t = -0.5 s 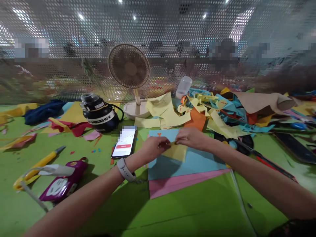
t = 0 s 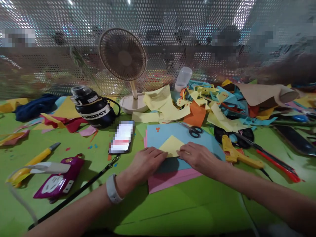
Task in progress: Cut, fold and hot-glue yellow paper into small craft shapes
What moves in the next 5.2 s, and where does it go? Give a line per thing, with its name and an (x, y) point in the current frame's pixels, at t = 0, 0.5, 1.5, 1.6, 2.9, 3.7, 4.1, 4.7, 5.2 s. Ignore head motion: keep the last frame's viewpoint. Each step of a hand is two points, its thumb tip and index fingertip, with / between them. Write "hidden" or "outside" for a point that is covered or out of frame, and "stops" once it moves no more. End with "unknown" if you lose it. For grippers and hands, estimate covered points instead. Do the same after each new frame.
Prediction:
left hand: (162, 159)/(166, 158) (162, 153)/(160, 156) (190, 190)/(180, 151) (190, 189)/(179, 151) (186, 185)/(183, 153) (186, 183)/(180, 153) (186, 184)/(179, 153) (164, 188)/(158, 150) (163, 167)/(157, 151)
right hand: (184, 155)/(179, 156) (180, 154)/(182, 155) (180, 153)/(181, 154) (179, 153)/(182, 154) (176, 174)/(176, 151) (176, 176)/(177, 152) (176, 177)/(177, 152) (190, 177)/(189, 150) (181, 155)/(186, 155)

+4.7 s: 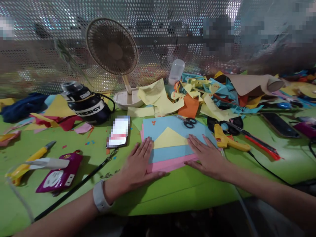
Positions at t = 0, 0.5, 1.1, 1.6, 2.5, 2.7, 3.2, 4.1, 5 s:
left hand: (162, 174)/(155, 141) (160, 155)/(153, 141) (168, 147)/(157, 152) (174, 148)/(158, 151) (147, 143)/(135, 147) (157, 150)/(156, 142) (161, 149)/(163, 149) (170, 152)/(171, 139) (182, 167)/(174, 141)
right hand: (185, 162)/(184, 139) (176, 144)/(181, 143) (173, 149)/(185, 147) (184, 141)/(195, 141) (176, 146)/(178, 142) (177, 146)/(180, 145) (175, 147)/(176, 141) (175, 142)/(177, 144) (182, 142)/(185, 143)

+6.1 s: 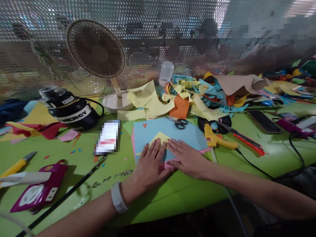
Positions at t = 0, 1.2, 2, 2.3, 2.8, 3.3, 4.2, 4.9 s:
folded yellow paper triangle: (160, 138) (157, 143) (162, 142) (160, 142) (160, 142) (160, 141) (165, 122) (161, 143)
left hand: (173, 168)/(165, 144) (159, 180)/(153, 148) (158, 178)/(154, 148) (160, 178)/(155, 147) (155, 147)/(143, 154) (158, 152)/(144, 163) (159, 119)/(156, 135) (157, 128)/(154, 132)
right hand: (167, 164)/(166, 145) (163, 147)/(171, 148) (183, 148)/(195, 148) (167, 149)/(179, 150) (165, 151)/(177, 151) (165, 151)/(178, 151) (165, 129)/(173, 131) (167, 145)/(156, 147)

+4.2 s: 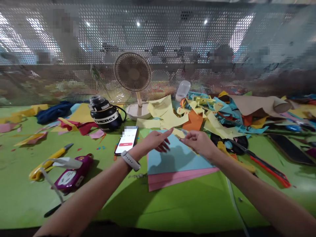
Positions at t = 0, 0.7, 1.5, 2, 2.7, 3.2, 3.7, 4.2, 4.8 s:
folded yellow paper triangle: (179, 134) (173, 153) (173, 145) (174, 141) (175, 143) (174, 137) stops
left hand: (175, 130)/(169, 144) (172, 138)/(168, 141) (171, 137)/(170, 140) (175, 143)/(177, 140) (177, 144)/(177, 145) (168, 135)/(168, 137) (174, 141)/(173, 137) (174, 140)/(172, 145) (172, 140)/(170, 144)
right hand: (178, 140)/(185, 143) (179, 155)/(168, 156) (179, 156)/(166, 156) (179, 146)/(175, 141) (179, 147)/(175, 140) (181, 139)/(182, 133) (178, 141)/(175, 141) (177, 141)/(173, 142) (180, 139)/(176, 140)

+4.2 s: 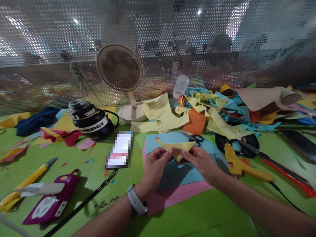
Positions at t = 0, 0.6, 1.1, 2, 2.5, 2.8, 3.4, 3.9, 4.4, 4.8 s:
left hand: (175, 150)/(172, 155) (172, 149)/(170, 154) (173, 150)/(170, 154) (174, 150)/(170, 155) (173, 150)/(169, 156) (171, 149)/(167, 154) (172, 149)/(169, 154) (175, 153)/(173, 156) (172, 150)/(168, 155) (174, 149)/(170, 147)
right hand: (179, 151)/(174, 151) (182, 148)/(177, 148) (186, 144)/(183, 146) (189, 142)/(186, 144) (192, 139)/(188, 138) (184, 144)/(179, 151) (179, 149)/(177, 161) (186, 145)/(180, 145) (201, 131)/(195, 129) (183, 145)/(187, 155)

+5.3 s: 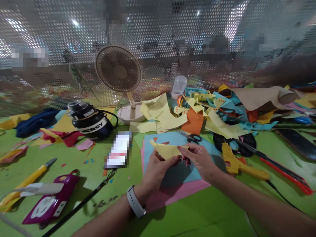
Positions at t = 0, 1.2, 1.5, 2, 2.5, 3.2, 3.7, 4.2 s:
folded yellow paper triangle: (167, 151) (173, 143) (167, 137) (174, 153) (175, 157) (171, 156) (165, 155) (158, 145)
black-handled scissors: (192, 138) (192, 138) (192, 138) (192, 138) (192, 138) (192, 138) (190, 140) (189, 149)
left hand: (180, 156)/(170, 144) (174, 149)/(164, 139) (166, 143)/(158, 132) (170, 153)/(172, 156) (167, 160)/(167, 147) (168, 162)/(168, 163) (160, 156)/(158, 158) (154, 150)/(156, 151)
right hand: (178, 147)/(181, 156) (177, 153)/(182, 157) (184, 145)/(185, 149) (179, 152)/(179, 152) (177, 152)/(181, 154) (172, 154)/(172, 151) (195, 144)/(193, 142) (194, 154)/(196, 151)

